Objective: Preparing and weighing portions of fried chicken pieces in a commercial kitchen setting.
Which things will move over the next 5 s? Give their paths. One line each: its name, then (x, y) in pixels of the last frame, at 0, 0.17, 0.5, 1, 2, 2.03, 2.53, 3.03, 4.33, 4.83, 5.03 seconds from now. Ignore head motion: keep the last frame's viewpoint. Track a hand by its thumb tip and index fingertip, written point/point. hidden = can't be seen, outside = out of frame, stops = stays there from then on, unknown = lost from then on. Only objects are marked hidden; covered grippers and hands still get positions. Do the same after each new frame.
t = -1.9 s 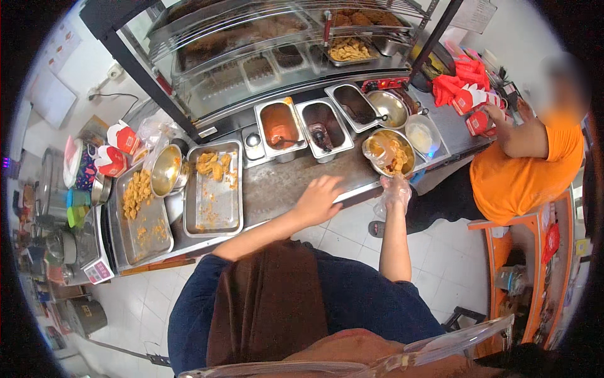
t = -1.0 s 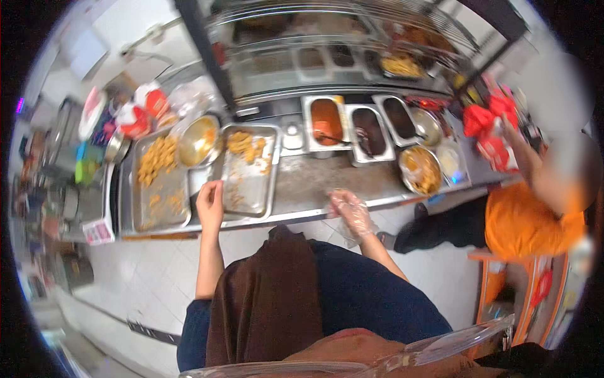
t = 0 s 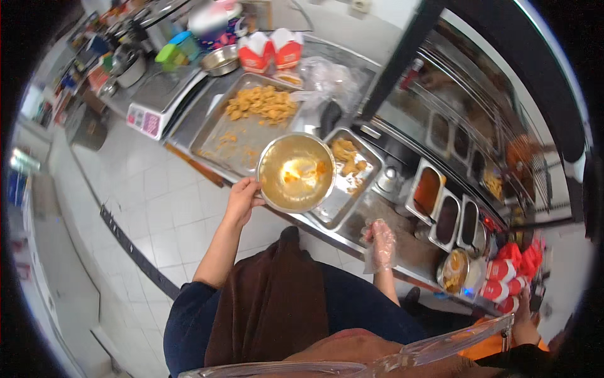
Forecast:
sauce-stained steel mixing bowl: (296, 172) (239, 175) (142, 150) (145, 85) (151, 81) stops
handful of fried chicken pieces: hidden hidden hidden (262, 101) (257, 116) (258, 116) (264, 112) (153, 84) stops
left hand: (256, 182)/(259, 181) (212, 194)/(216, 193) (134, 178)/(135, 177) (136, 98)/(139, 102) (167, 141)/(159, 131) (166, 141)/(158, 131) (158, 139)/(156, 129) (133, 135)/(130, 128) (112, 131)/(110, 128) stops
right hand: (376, 220)/(369, 223) (354, 194)/(348, 196) (264, 122)/(273, 96) (259, 115)/(271, 91) (256, 132)/(259, 114) (258, 133)/(260, 114) (262, 115)/(275, 109) (160, 89)/(159, 79) (260, 130)/(269, 132) (158, 72)/(164, 72) (175, 83)/(178, 80)

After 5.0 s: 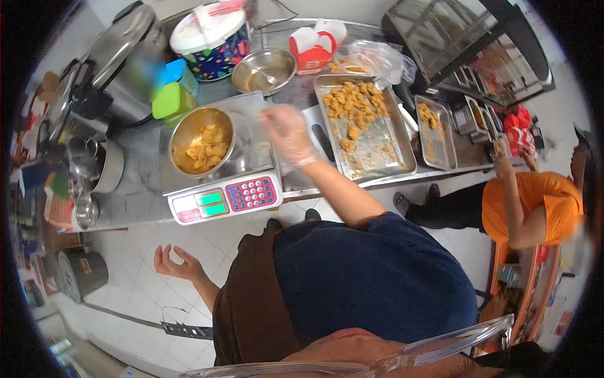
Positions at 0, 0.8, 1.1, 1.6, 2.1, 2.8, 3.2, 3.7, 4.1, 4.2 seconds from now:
sauce-stained steel mixing bowl: (202, 141) (202, 141) (202, 141) (202, 141) (205, 139) (398, 141) (464, 163) (458, 152) stops
black sauce ladle: hidden hidden hidden hidden hidden hidden (484, 130) (484, 130) (473, 125) (471, 124)
fried chicken piece: hidden (246, 125) (259, 129) (366, 150) hidden hidden hidden hidden hidden hidden
left hand: (173, 246)/(167, 246) (178, 241)/(172, 239) (176, 257)/(170, 255) (168, 221)/(162, 219) (182, 156)/(193, 161) (354, 137)/(352, 135) (445, 149)/(445, 149) (442, 142)/(438, 145) (446, 140)/(437, 135) (454, 137)/(448, 134)
right hand: (266, 120)/(267, 115) (255, 123)/(257, 116) (251, 120)/(251, 115) (370, 135)/(368, 135) (360, 139)/(370, 131) (446, 180)/(443, 179) (461, 191)/(460, 189) (477, 166)/(478, 164) (477, 130)/(479, 128) (475, 127)/(477, 123)

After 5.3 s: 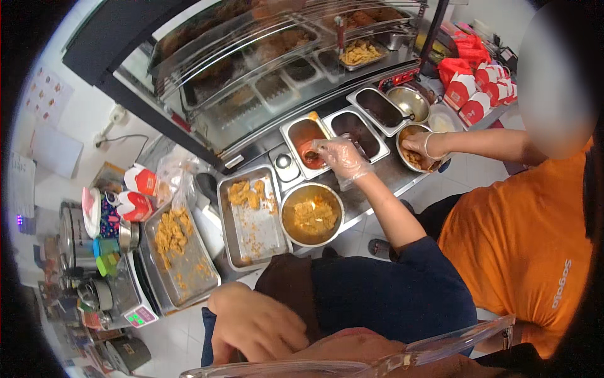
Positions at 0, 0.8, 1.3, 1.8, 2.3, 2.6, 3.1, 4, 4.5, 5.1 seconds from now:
black sauce ladle: (314, 154) (333, 159) (339, 198) (345, 216) (356, 212) (353, 191) (319, 161) (338, 159) (335, 153) (331, 188)
left hand: (214, 370)/(263, 367) (279, 218)/(273, 212) (285, 221)/(281, 213) (270, 226)/(266, 218) (263, 227)/(260, 220) (258, 230)/(256, 223) (245, 240)/(239, 232) (246, 235)/(242, 227) (241, 240)/(236, 231) (235, 239)/(232, 228)
right hand: (320, 149)/(316, 146) (370, 174)/(366, 172) (381, 209)/(379, 204) (377, 232)/(376, 226) (388, 224)/(385, 223) (391, 206)/(387, 204) (320, 153)/(319, 155) (375, 176)/(374, 173) (370, 177)/(364, 175) (381, 203)/(376, 199)

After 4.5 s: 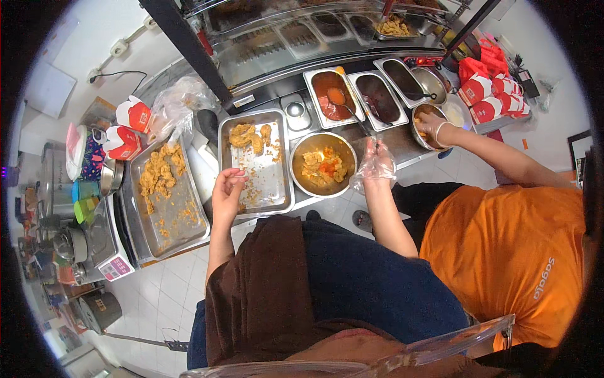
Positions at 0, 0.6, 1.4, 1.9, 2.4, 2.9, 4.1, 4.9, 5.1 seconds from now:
shiny steel mixing bowl: (429, 86) (429, 86) (429, 86) (429, 86) (429, 86) hidden (423, 88) (445, 51) (302, 65)
black sauce ladle: (352, 112) (347, 143) (340, 180) (362, 159) (338, 113) (338, 113) (338, 113) (338, 113) hidden
left hand: (242, 180)/(238, 170) (236, 178)/(234, 166) (242, 172)/(240, 162) (225, 189)/(221, 182) (213, 222)/(207, 218) (190, 240)/(185, 235) (226, 195)/(221, 186) (204, 227)/(197, 219) (187, 242)/(181, 235)
right hand: (383, 142)/(378, 140) (395, 168)/(391, 163) (366, 214)/(361, 208) (398, 179)/(394, 177) (379, 142)/(379, 130) (264, 193)/(267, 187) (440, 91)/(444, 93) (467, 60)/(472, 61) (357, 59)/(361, 54)

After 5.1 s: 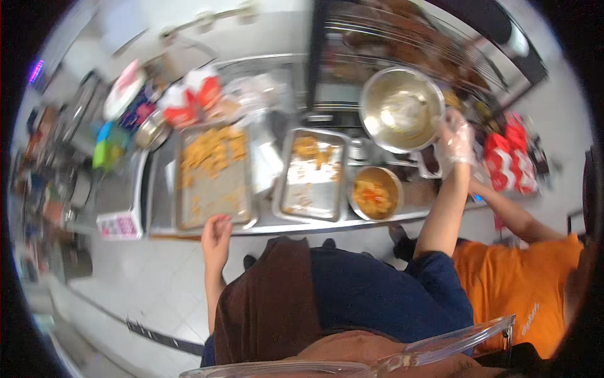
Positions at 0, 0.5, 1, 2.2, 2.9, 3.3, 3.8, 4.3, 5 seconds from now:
shiny steel mixing bowl: (402, 110) (117, 191) (104, 180) stops
handful of fried chicken pieces: hidden hidden hidden hidden hidden (221, 150) (224, 161) (101, 178) (101, 188)
left hand: (229, 225)/(223, 216) (148, 273)/(143, 268) (153, 238)/(139, 229) (172, 204)/(155, 196) (269, 214)/(270, 198) (185, 217)/(168, 213) (170, 263)/(166, 258) (182, 299)/(182, 299) (170, 298)/(170, 294)
right hand: (435, 119)/(437, 116) (132, 186)/(135, 186) (156, 208)/(165, 208) (371, 212)/(386, 202) (303, 180)/(302, 175) (222, 168)/(216, 148) (223, 168)/(222, 160) (98, 178)/(100, 170) (211, 165)/(221, 152)

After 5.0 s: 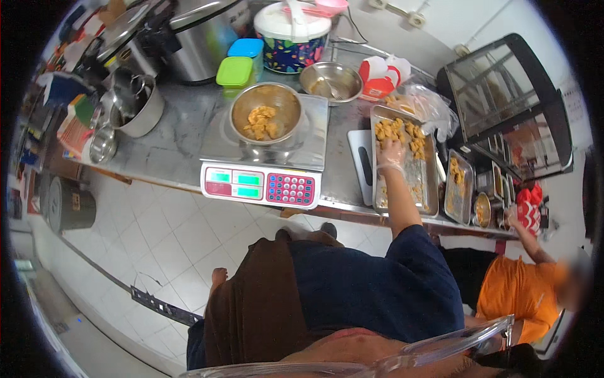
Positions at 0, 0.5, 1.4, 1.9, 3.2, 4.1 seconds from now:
left hand: (228, 273)/(227, 269) (238, 266)/(237, 266) (243, 275)/(243, 276) (240, 257)/(240, 258) (242, 272)/(243, 273) (237, 263)/(235, 262)
right hand: (376, 147)/(388, 140) (412, 139)/(412, 141) (341, 85)/(340, 81) (343, 100)/(346, 87) (368, 121)/(371, 116) (387, 149)/(392, 147)

